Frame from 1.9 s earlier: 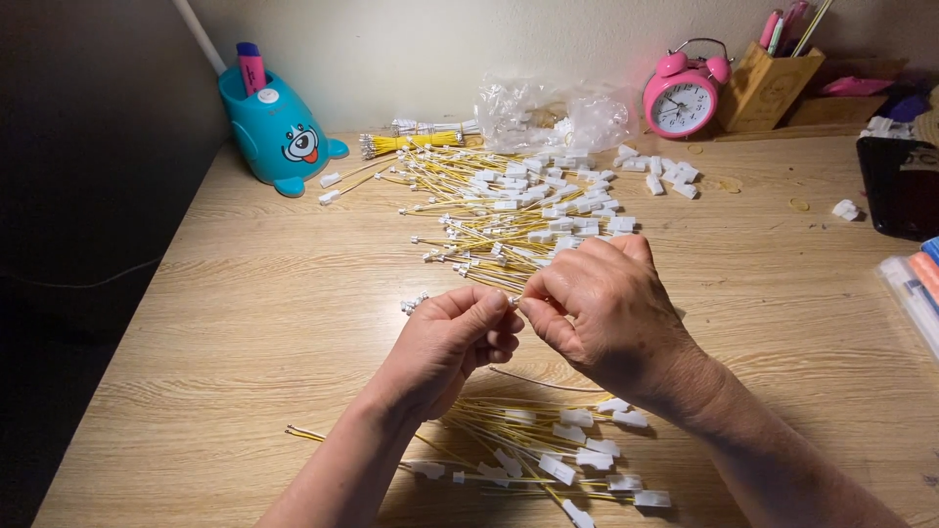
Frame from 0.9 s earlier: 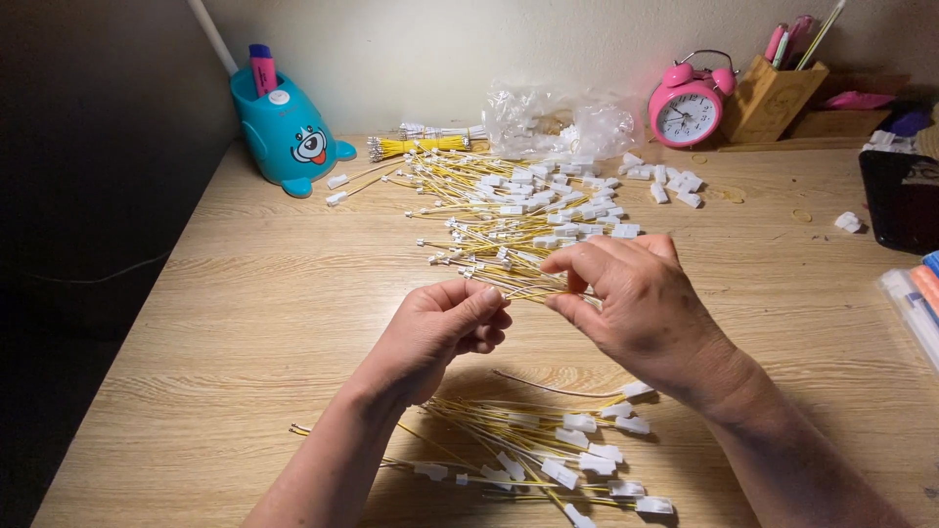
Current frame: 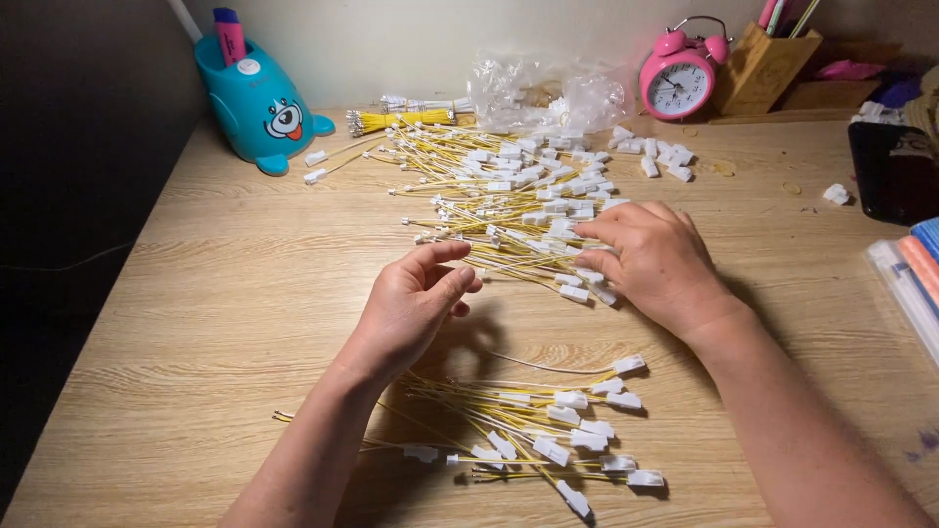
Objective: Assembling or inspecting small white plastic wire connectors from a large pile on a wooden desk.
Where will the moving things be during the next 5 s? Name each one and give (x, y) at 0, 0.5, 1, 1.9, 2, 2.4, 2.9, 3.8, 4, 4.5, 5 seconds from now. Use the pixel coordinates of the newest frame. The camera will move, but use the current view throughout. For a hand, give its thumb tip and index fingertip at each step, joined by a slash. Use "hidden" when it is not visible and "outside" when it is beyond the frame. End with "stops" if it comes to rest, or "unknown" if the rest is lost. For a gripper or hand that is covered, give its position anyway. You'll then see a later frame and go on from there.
yellow and white wire pair with white plug: (560, 370) (561, 373) (568, 360) (559, 320) (546, 311) (525, 296) (522, 301) (525, 293) (517, 302) (512, 307) (514, 310)
left hand: (476, 269)/(472, 248) (502, 300)/(510, 285) (578, 351)/(572, 317) (520, 311)/(526, 313) (524, 308)/(529, 312) (494, 290)/(500, 283) (504, 295)/(504, 300) (506, 304)/(508, 306) (455, 276)/(459, 266) (419, 299)/(419, 301) (422, 284)/(417, 278)
right hand: (580, 254)/(578, 233) (631, 367)/(617, 355) (642, 323)/(628, 303) (571, 315)/(565, 295) (536, 297)/(528, 302) (532, 285)/(531, 302) (527, 295)/(521, 308) (526, 289)/(519, 295) (522, 297)/(517, 300) stops

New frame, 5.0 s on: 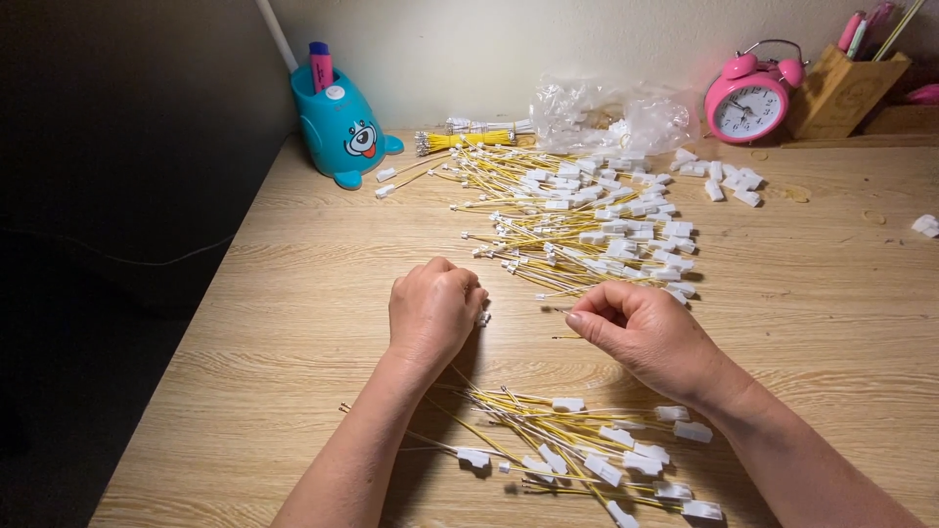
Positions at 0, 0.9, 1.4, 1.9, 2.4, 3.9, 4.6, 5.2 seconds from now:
yellow and white wire pair with white plug: (575, 323) (604, 317) (610, 315) (612, 318) (616, 328) stops
left hand: (479, 294)/(475, 289) (575, 314)/(580, 284) (566, 304)/(576, 288) (568, 303)/(573, 295) (568, 309)/(575, 303) (567, 310)/(574, 313) stops
right hand: (577, 319)/(572, 320) (582, 306)/(576, 312) (599, 306)/(594, 318) (601, 309)/(596, 314) (601, 319)/(599, 334) (599, 322)/(610, 339) stops

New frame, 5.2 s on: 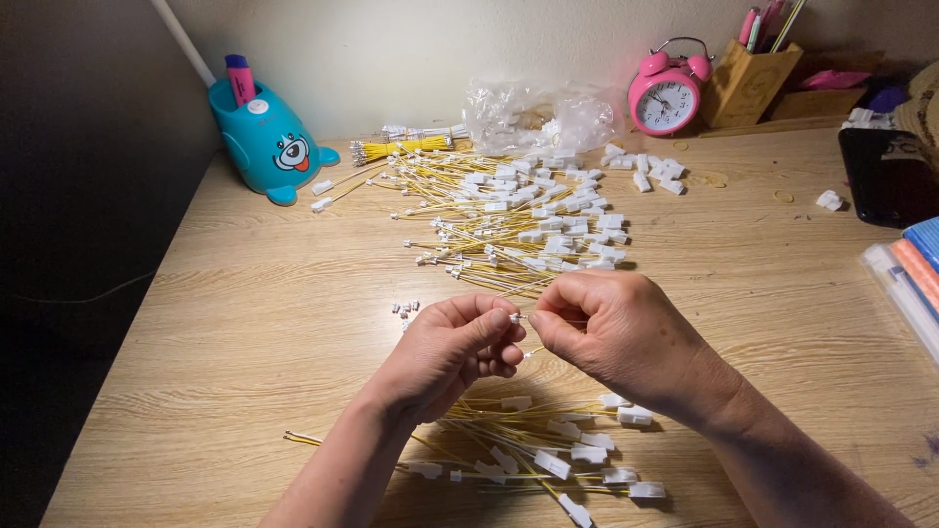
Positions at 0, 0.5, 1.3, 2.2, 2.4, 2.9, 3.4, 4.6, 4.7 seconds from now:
yellow and white wire pair with white plug: (550, 331) (549, 334) (544, 332) (539, 319) (541, 324) (554, 307) stops
left hand: (507, 311)/(516, 314) (510, 313)/(513, 314) (515, 312)/(520, 313) (495, 293)/(496, 302) (499, 298)/(497, 295) (503, 304)/(503, 296) (506, 306)/(506, 297) (511, 313)/(507, 299) (511, 314)/(508, 300)
right hand: (535, 317)/(549, 333) (535, 320)/(552, 336) (525, 317)/(534, 332) (519, 326)/(513, 326) (519, 335)/(517, 336) (538, 305)/(546, 314) (536, 312)/(547, 318) (538, 310)/(554, 321) (540, 310)/(555, 324)

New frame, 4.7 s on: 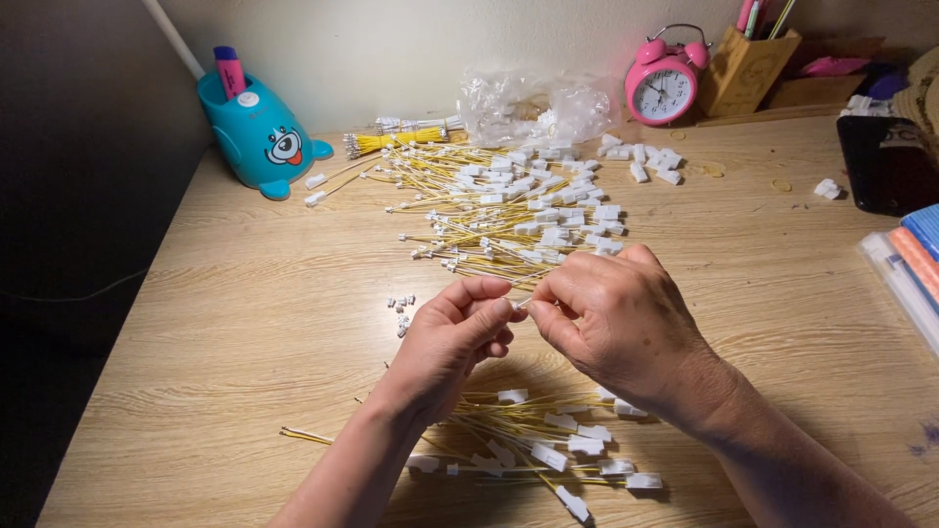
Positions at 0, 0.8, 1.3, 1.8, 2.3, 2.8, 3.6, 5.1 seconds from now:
yellow and white wire pair with white plug: (553, 305) (550, 305) (552, 307) (530, 286) (521, 291) (521, 291) hidden hidden
yellow and white wire pair with white plug: (553, 400) (553, 400) (553, 400) (553, 400) (553, 400) (556, 399) (544, 296) (545, 291)
tiny white connector housing: (515, 304) (513, 302) (515, 306) (485, 292) hidden hidden hidden hidden
left hand: (507, 306)/(504, 293) (504, 302)/(502, 289) (507, 307)/(500, 286) (446, 266)/(441, 246) (476, 284)/(479, 272) (525, 348)/(535, 343) (504, 306)/(505, 291) (490, 283)/(492, 293)
right hand: (536, 302)/(551, 315) (526, 308)/(533, 313) (523, 312)/(531, 315) (532, 252)/(529, 253) (579, 352)/(565, 339) (609, 412)/(622, 402) (602, 313)/(595, 307) (615, 311)/(607, 308)

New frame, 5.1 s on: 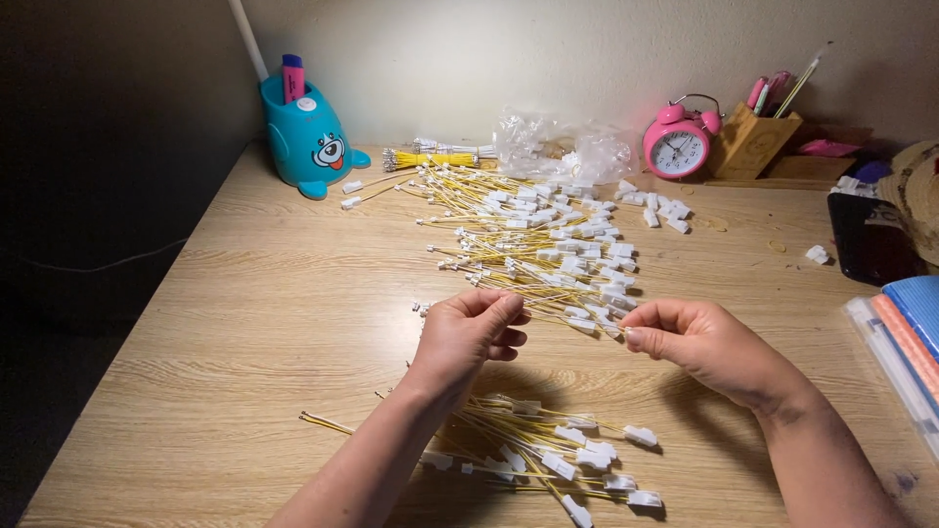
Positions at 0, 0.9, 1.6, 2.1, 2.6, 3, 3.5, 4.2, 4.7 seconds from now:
yellow and white wire pair with white plug: (569, 311) (557, 318) (549, 322) (543, 330) (562, 334) (570, 330) stops
tiny white connector housing: hidden hidden hidden hidden (512, 298) (538, 314) (535, 314) (535, 318) (528, 305)
left hand: (520, 298)/(519, 307) (534, 311)/(533, 310) (413, 272)/(420, 263) (437, 306)/(431, 302) (509, 296)/(508, 285) (534, 317)/(535, 303) (535, 318)/(529, 294) (536, 321)/(530, 298) (526, 310)/(521, 291)
right hand: (629, 338)/(621, 335) (555, 321)/(547, 318) (548, 316)/(544, 320) (535, 324)/(535, 330) (547, 324)/(543, 328) (557, 317)/(550, 326) (560, 318)/(556, 326) stops

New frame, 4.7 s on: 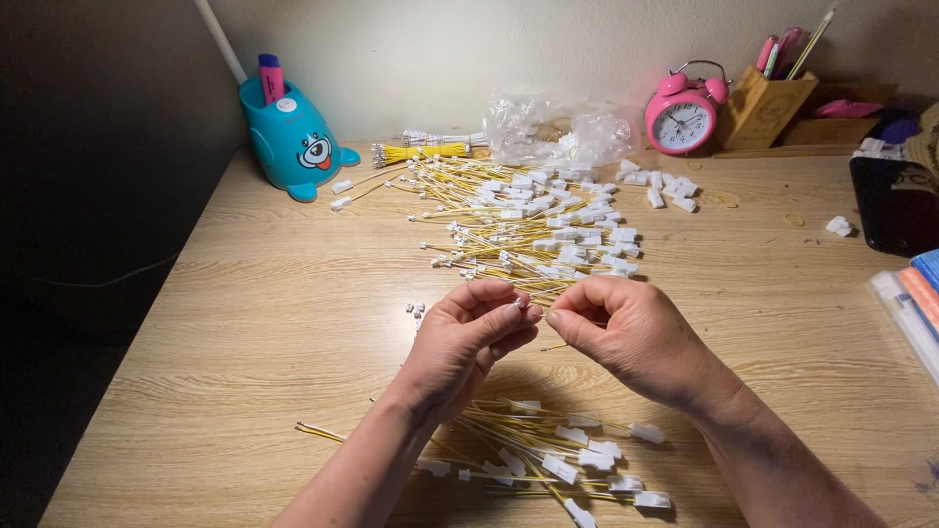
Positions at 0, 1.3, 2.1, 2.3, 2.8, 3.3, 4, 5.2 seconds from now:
tiny white connector housing: (521, 302) (528, 314) (533, 325) (534, 324) (534, 328) (537, 321) (522, 309) (534, 318)
left hand: (518, 308)/(513, 287) (528, 318)/(521, 294) (537, 330)/(528, 298) (538, 332)/(531, 298) (542, 334)/(534, 299) (536, 323)/(537, 317) (516, 305)/(520, 318) (527, 319)/(530, 332)

